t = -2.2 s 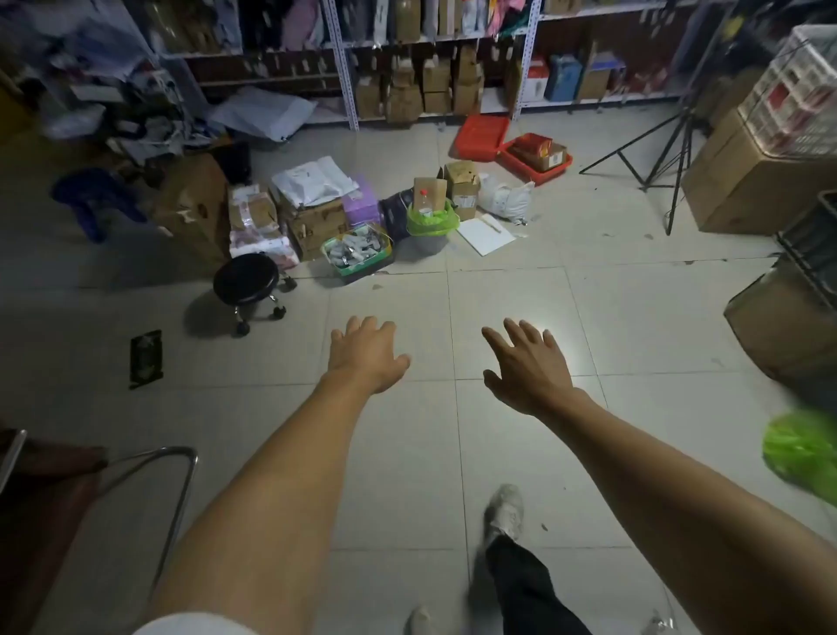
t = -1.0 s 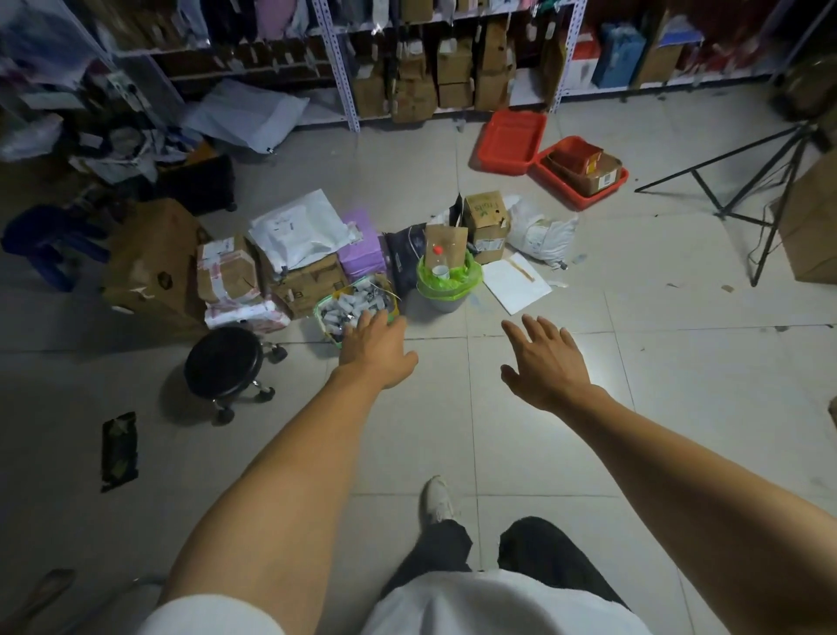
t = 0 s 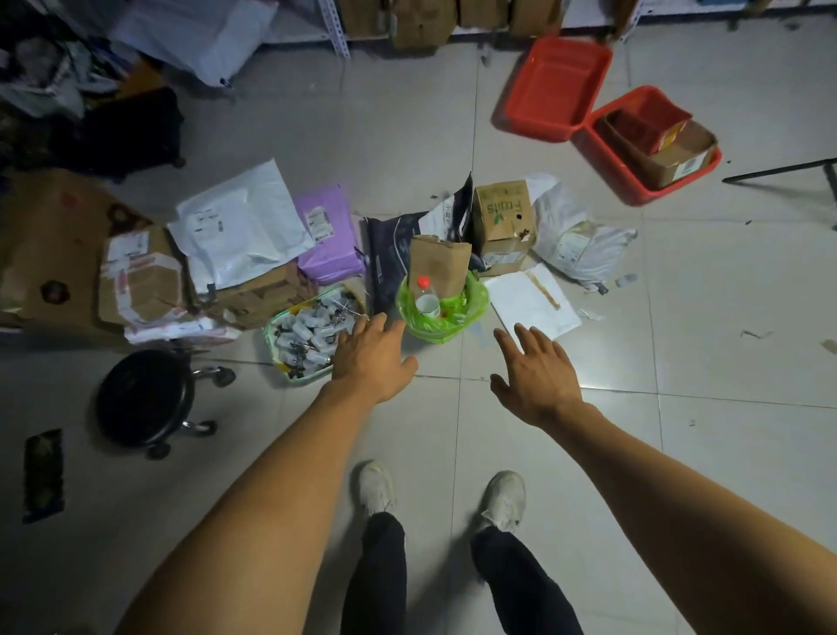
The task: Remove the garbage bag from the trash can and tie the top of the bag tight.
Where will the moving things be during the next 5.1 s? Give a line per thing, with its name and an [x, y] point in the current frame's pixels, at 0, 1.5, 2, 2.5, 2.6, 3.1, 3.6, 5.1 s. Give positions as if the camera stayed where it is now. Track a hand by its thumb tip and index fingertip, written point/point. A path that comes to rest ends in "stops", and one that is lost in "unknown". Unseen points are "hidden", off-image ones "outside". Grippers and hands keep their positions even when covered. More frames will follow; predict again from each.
left hand: [411, 356]/[397, 321] [417, 305]/[402, 293] [419, 301]/[404, 290] [399, 305]/[402, 294] [395, 302]/[396, 293] [401, 303]/[398, 308] [392, 303]/[399, 309] [381, 272]/[386, 269]
right hand: [491, 373]/[501, 325] [445, 291]/[452, 269] [448, 283]/[457, 257] [468, 299]/[470, 289] [474, 302]/[471, 297] [476, 305]/[473, 309] [479, 301]/[474, 305] [488, 277]/[482, 279]

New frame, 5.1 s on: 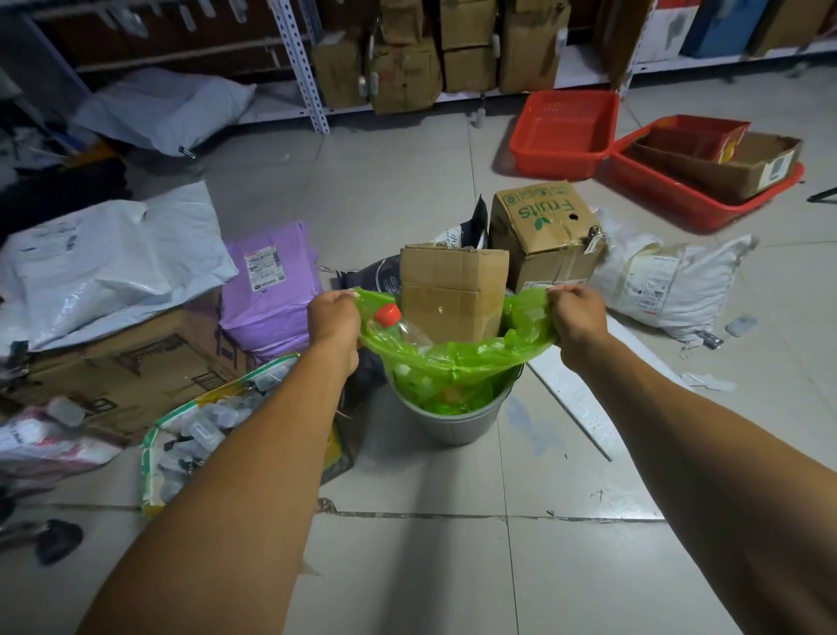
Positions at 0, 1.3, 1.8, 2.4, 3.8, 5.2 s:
filled green drawstring garbage bag: [452, 364] [450, 329] [446, 326] [448, 314] [448, 326] [445, 337]
left hand: [349, 298]/[359, 292] [348, 231]/[356, 248] [335, 216]/[341, 245] [369, 197]/[374, 163] [483, 226]/[481, 211] [424, 209]/[437, 229]
right hand: [551, 295]/[543, 296] [521, 203]/[511, 219] [518, 189]/[517, 205] [525, 168]/[510, 164] [462, 191]/[462, 190] [427, 223]/[449, 234]

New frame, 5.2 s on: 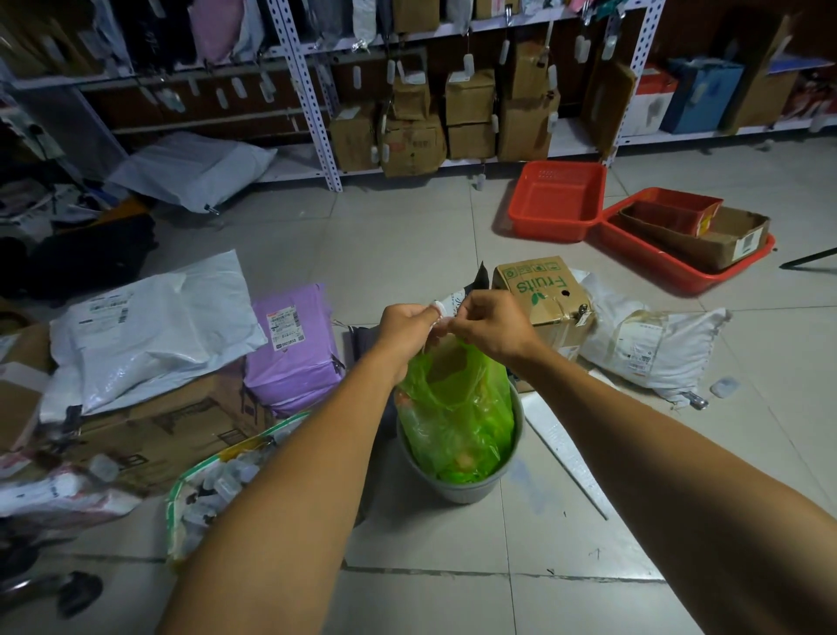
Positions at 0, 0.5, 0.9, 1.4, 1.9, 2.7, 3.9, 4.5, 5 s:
left hand: [437, 304]/[448, 320] [442, 339]/[443, 330] [428, 337]/[441, 335] [441, 327]/[441, 333] [371, 339]/[379, 344] [352, 334]/[364, 342] [457, 331]/[473, 322] [455, 314]/[458, 339] [449, 313]/[457, 324]
right hand: [440, 319]/[459, 328] [457, 321]/[450, 320] [458, 341]/[450, 350] [459, 327]/[457, 330] [524, 340]/[514, 342] [549, 338]/[542, 336] [471, 292]/[467, 286] [463, 326]/[460, 318] [473, 324]/[464, 326]

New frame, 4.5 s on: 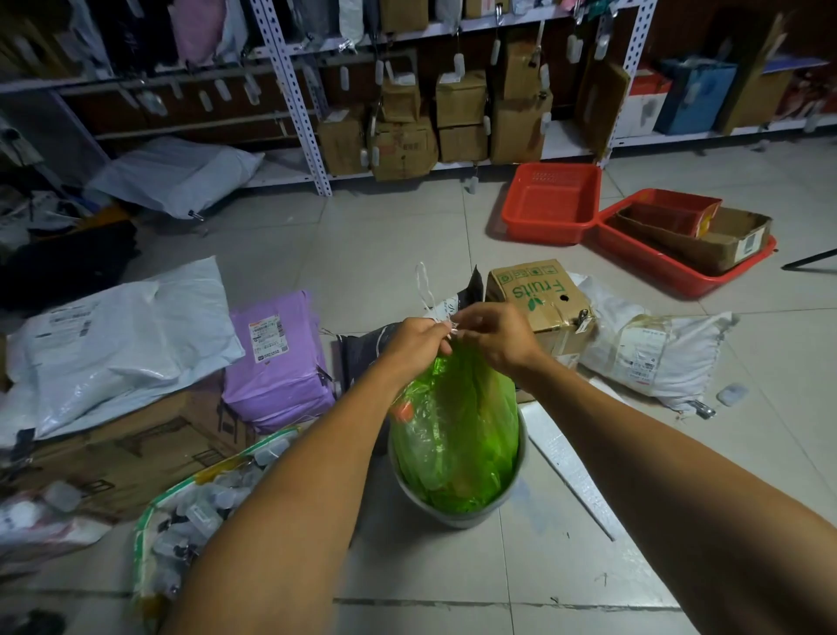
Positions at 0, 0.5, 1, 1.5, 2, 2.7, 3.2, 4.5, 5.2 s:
left hand: [446, 322]/[450, 349] [440, 321]/[448, 333] [432, 325]/[426, 330] [432, 338]/[426, 329] [429, 332]/[442, 333] [450, 334]/[448, 335] [420, 338]/[419, 341] [398, 424]/[412, 405] [384, 430]/[393, 410]
right hand: [455, 336]/[452, 327] [466, 333]/[456, 335] [435, 331]/[445, 324] [438, 329]/[438, 329] [455, 336]/[445, 340] [463, 335]/[460, 332] [511, 341]/[499, 338] [466, 347]/[458, 331] [475, 329]/[456, 315]

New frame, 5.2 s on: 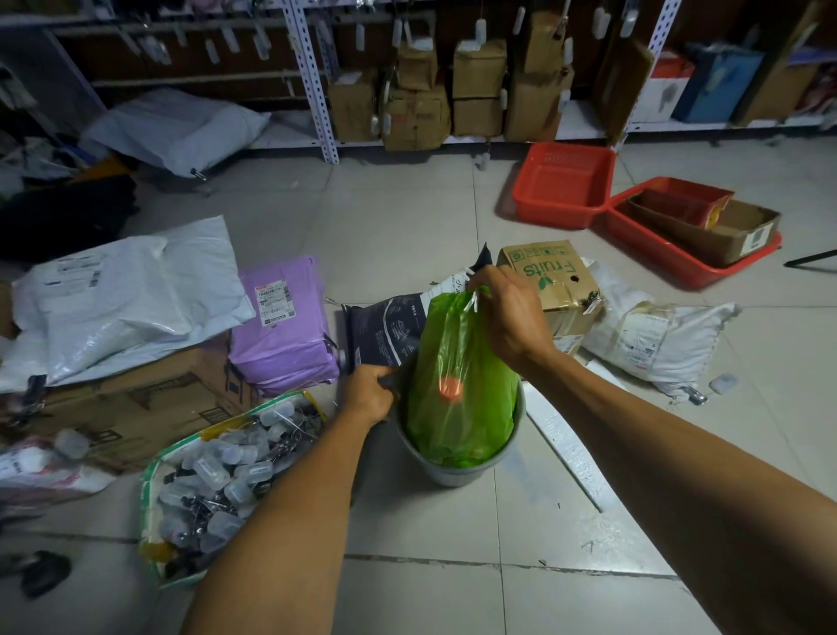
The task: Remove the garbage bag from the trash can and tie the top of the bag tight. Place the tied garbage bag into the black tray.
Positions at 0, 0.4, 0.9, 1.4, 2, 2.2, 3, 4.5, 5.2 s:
filled green drawstring garbage bag: [462, 380] [455, 374] [450, 364] [450, 366] [454, 304] [472, 232] outside hidden hidden
left hand: [392, 397]/[401, 378] [387, 405]/[389, 389] [384, 399]/[384, 386] [364, 383]/[366, 368] [314, 183]/[317, 157] outside unknown
right hand: [492, 301]/[475, 287] [476, 289]/[459, 281] [482, 256]/[466, 249] [486, 246]/[467, 241] outside unknown

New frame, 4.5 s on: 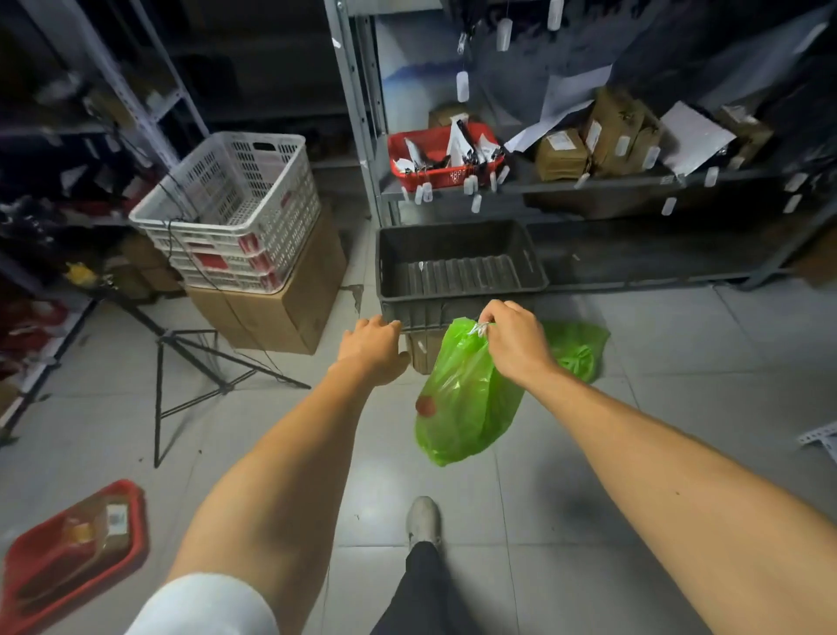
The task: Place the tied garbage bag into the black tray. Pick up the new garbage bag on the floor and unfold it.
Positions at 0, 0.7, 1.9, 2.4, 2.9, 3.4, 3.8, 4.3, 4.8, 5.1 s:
filled green drawstring garbage bag: [467, 393] [450, 298] [423, 280] [408, 294] [409, 286] stops
left hand: [406, 354]/[396, 328] [404, 228]/[397, 217] [378, 216]/[374, 215] [367, 231]/[363, 228] [377, 197]/[372, 195] [387, 178]/[379, 175] [451, 150]/[448, 141] [538, 175]/[540, 171] [616, 221]/[616, 216] [624, 239]/[622, 236]
right hand: [497, 329]/[481, 328] [463, 200]/[452, 199] [416, 194]/[410, 194] [395, 224]/[388, 223] [402, 202]/[393, 196] [435, 168]/[434, 155] [486, 150]/[490, 134] [582, 192]/[597, 178] [660, 241]/[673, 229] [674, 256]/[683, 246]

